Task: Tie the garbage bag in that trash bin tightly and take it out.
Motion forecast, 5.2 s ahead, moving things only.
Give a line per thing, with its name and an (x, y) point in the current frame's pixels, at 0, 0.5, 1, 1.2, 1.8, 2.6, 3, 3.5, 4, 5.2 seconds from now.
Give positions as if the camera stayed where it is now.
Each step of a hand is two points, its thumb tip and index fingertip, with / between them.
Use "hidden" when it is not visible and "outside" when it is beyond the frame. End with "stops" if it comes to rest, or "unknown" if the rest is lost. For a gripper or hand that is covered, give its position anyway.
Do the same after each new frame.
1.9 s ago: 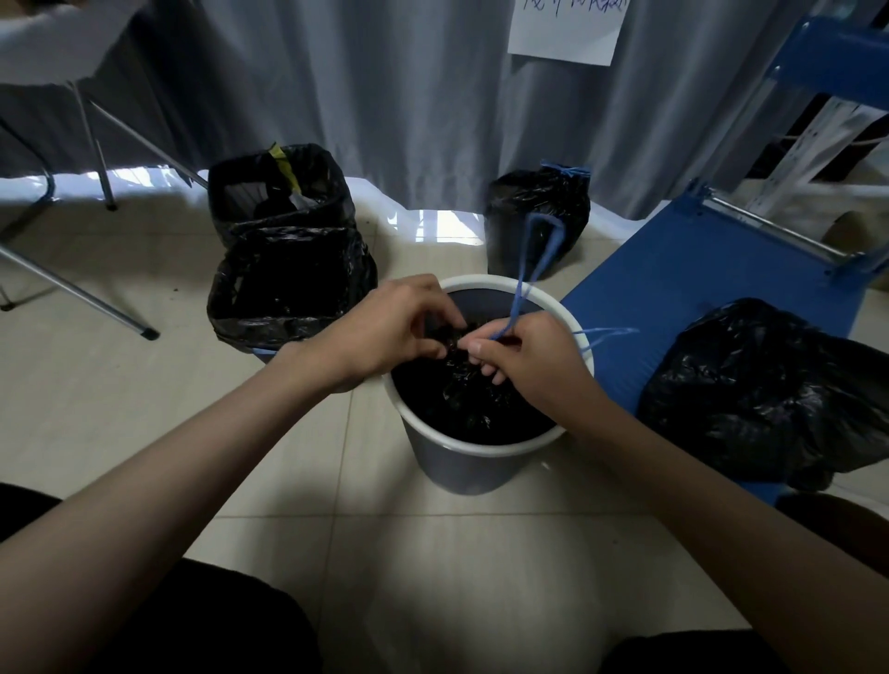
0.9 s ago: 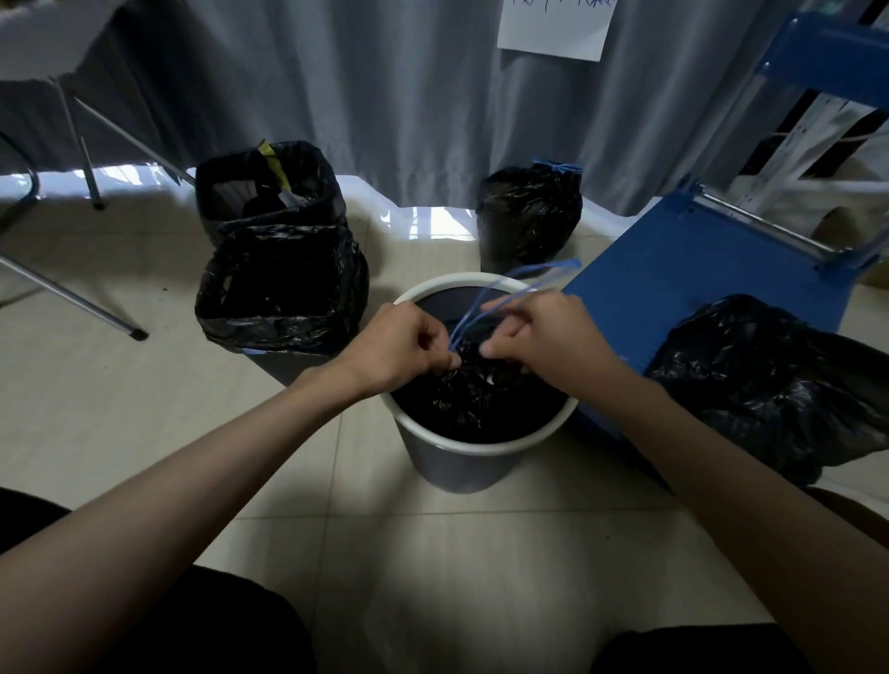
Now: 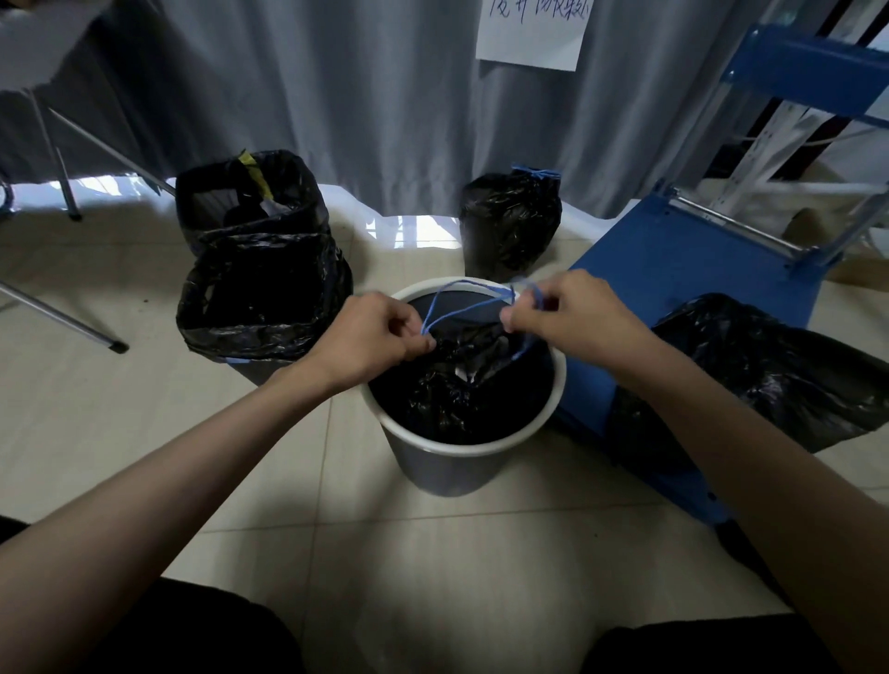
left hand: (434, 342)/(415, 350) (446, 272)/(442, 281) (486, 263)/(492, 234) (476, 291)/(480, 274) (437, 312)/(428, 305) (485, 322)/(470, 307) (481, 318)/(460, 309) (487, 330)/(461, 325) (458, 308)/(442, 305) (410, 344)/(402, 317)
right hand: (500, 310)/(513, 330) (523, 235)/(506, 255) (464, 264)/(445, 308) (480, 268)/(482, 316) (491, 277)/(477, 280) (491, 273)/(475, 284) (492, 283)/(485, 312) (487, 294)/(481, 308) (453, 319)/(470, 314) (493, 323)/(514, 345)

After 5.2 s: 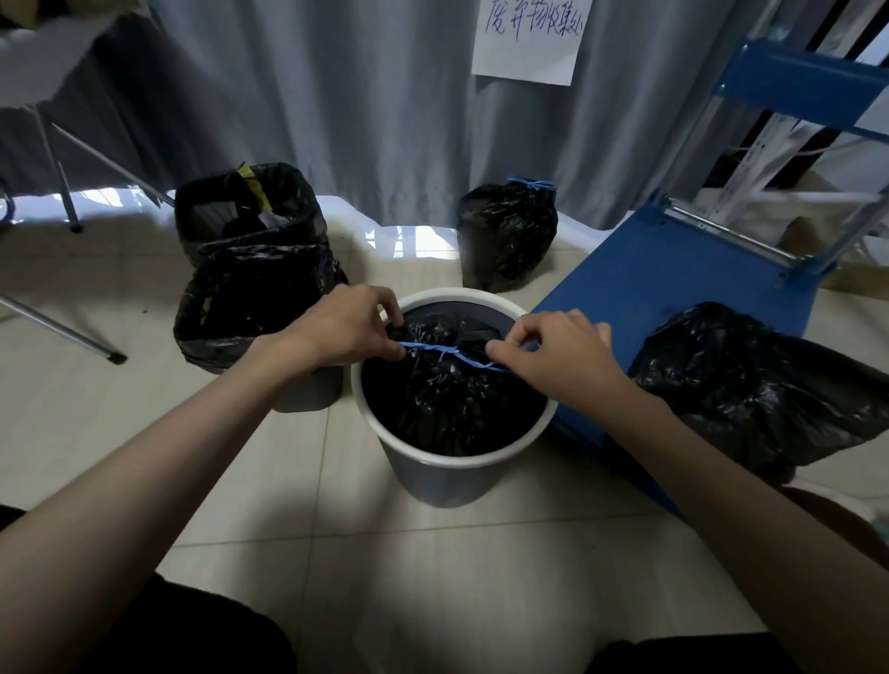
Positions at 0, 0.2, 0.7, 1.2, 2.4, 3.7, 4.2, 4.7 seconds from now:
left hand: (405, 356)/(397, 329) (411, 357)/(408, 333) (441, 343)/(419, 351) (450, 326)/(434, 347) (408, 330)/(401, 331) (440, 345)/(441, 341) (451, 371)/(437, 355) (472, 358)/(459, 360)
right hand: (488, 335)/(509, 357) (465, 372)/(493, 358) (489, 361)/(496, 371) (457, 403)/(485, 366) (496, 425)/(492, 429) (469, 326)/(453, 332) (484, 319)/(469, 324) (473, 321)/(463, 325)

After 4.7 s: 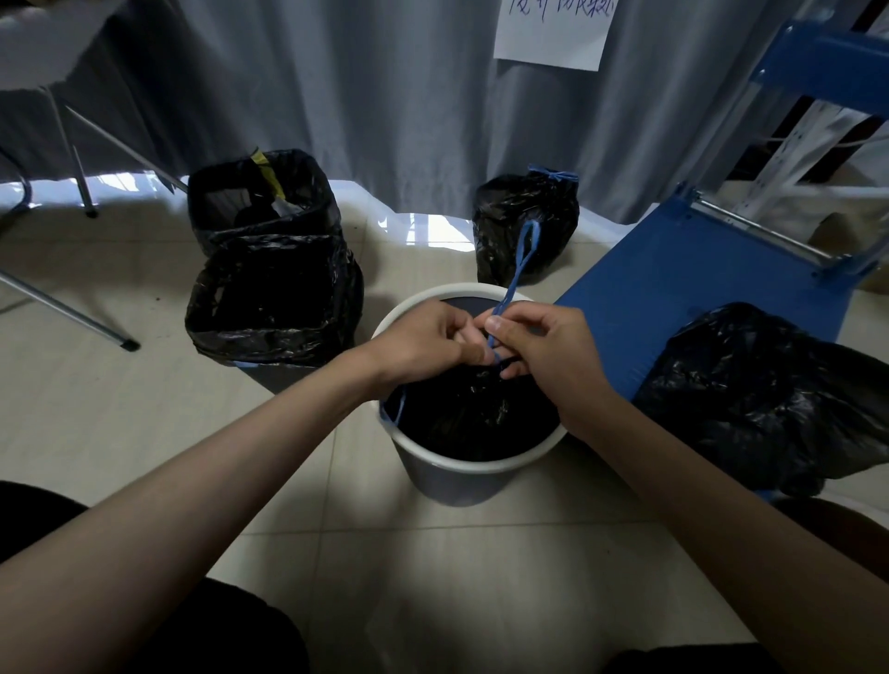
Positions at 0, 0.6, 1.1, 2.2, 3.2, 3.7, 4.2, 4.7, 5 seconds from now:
filled black garbage bag with blue drawstring: (469, 409) (479, 416) (483, 418) (470, 402) (458, 399) stops
left hand: (491, 359)/(478, 361) (502, 365)/(482, 353) (495, 368)/(497, 376) (474, 348)/(472, 356) (444, 338)/(433, 336) (449, 328)/(441, 324) (446, 325)/(429, 319) (457, 296)/(436, 316) (485, 305)/(493, 289)
right hand: (493, 321)/(483, 325) (498, 326)/(495, 353) (497, 341)/(479, 350) (484, 351)/(481, 354) (481, 372)/(490, 380) (474, 388)/(488, 401) (472, 355)/(480, 363) (464, 338)/(459, 334) (479, 325)/(463, 340)

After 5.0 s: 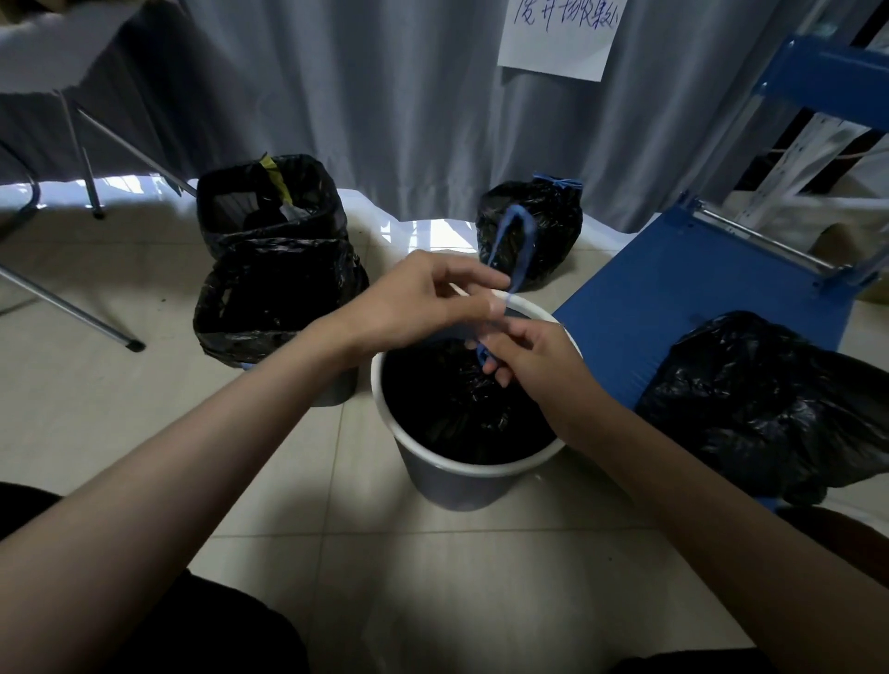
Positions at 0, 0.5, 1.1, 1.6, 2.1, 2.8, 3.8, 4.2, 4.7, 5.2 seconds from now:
filled black garbage bag with blue drawstring: (467, 403) (469, 406) (473, 404) (476, 411) (482, 412) (478, 414) (468, 407) (468, 405) (462, 402) (458, 401)
left hand: (494, 310)/(501, 294) (485, 339)/(479, 328) (471, 349)/(486, 338) (490, 365)/(483, 361) (499, 358)/(480, 355) (494, 366)/(478, 364) (476, 341)/(470, 341) (466, 338)/(462, 341) (453, 330)/(444, 330) (448, 317)/(436, 322)
right hand: (486, 329)/(471, 344) (497, 325)/(482, 343) (496, 328)/(495, 332) (496, 336)/(492, 339) (512, 328)/(502, 344) (498, 327)/(496, 333) (472, 351)/(486, 358) (482, 363)/(491, 368) (484, 375)/(490, 374) (481, 381)/(468, 406)

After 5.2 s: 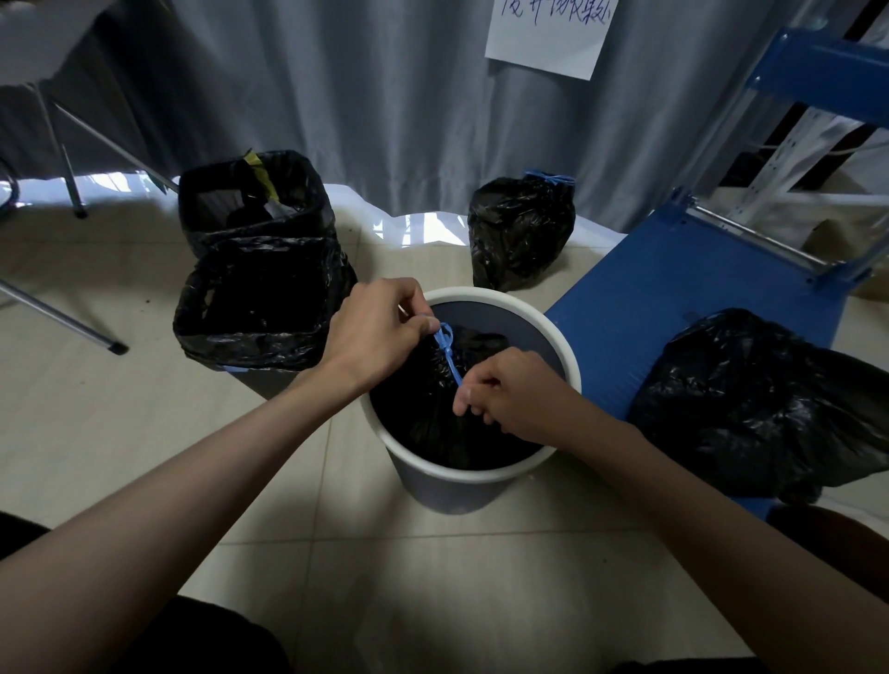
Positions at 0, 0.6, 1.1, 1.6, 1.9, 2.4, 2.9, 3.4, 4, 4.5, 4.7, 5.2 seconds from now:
filled black garbage bag with blue drawstring: (447, 404) (455, 402) (458, 398) (464, 379) (470, 364) (471, 332) (489, 255) (482, 309) (489, 295) (518, 208) (540, 135) (578, 92)
white trash bin rim ring: (465, 475) (465, 475) (465, 475) (465, 475) (465, 475) (465, 475) (465, 475) (465, 475) (469, 449) (470, 463) (484, 436) (484, 436)
left hand: (437, 318)/(423, 323) (439, 317)/(427, 321) (450, 402)/(414, 371) (437, 349)/(439, 350) (429, 300)/(439, 294) (437, 186)/(444, 196) (488, 38)/(491, 60) (458, 142)/(453, 167) (443, 110)/(441, 145) outside outside outside
right hand: (471, 383)/(458, 410) (482, 362)/(472, 381) (473, 408)/(469, 361) (496, 357)/(489, 354) (501, 299)/(500, 303) (527, 217)/(528, 217) (580, 132)/(591, 107) (532, 221)/(535, 211) (568, 363)/(574, 338) (561, 365)/(564, 344) (654, 202)/(639, 192) (621, 61)/(644, 79)

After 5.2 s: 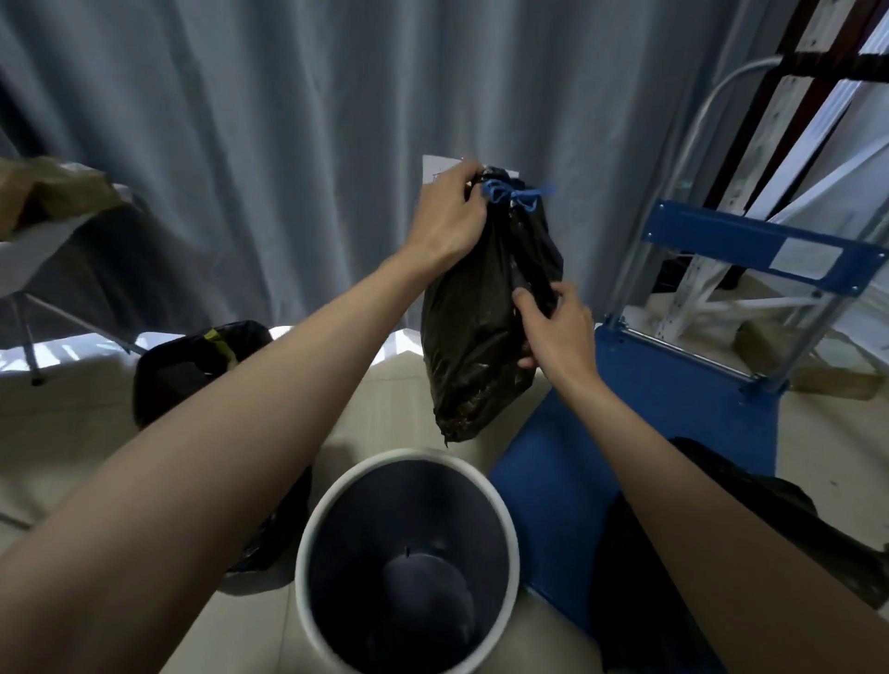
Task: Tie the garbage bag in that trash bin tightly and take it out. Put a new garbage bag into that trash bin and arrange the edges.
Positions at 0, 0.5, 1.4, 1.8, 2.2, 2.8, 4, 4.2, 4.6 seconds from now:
filled black garbage bag with blue drawstring: (486, 306) (475, 394) (484, 432) stops
empty black garbage bag: (757, 521) (757, 521) (689, 559) (702, 544) (737, 517) (618, 325) (419, 447) (407, 515) (404, 570)
left hand: (473, 187)/(487, 202) (478, 347)/(480, 350) (608, 479)/(598, 458) (643, 648)/(625, 565) (643, 497)/(643, 508) (516, 336)/(524, 385) (399, 454)/(365, 443) (402, 504)/(379, 454) (398, 544)/(406, 532)
right hand: (514, 287)/(541, 285) (496, 401)/(507, 396) (683, 484)/(686, 501) (697, 601)/(683, 589) (712, 574)/(696, 520) (612, 368)/(596, 359) (438, 514)/(445, 498) (443, 612)/(447, 595) (406, 556)/(406, 543)

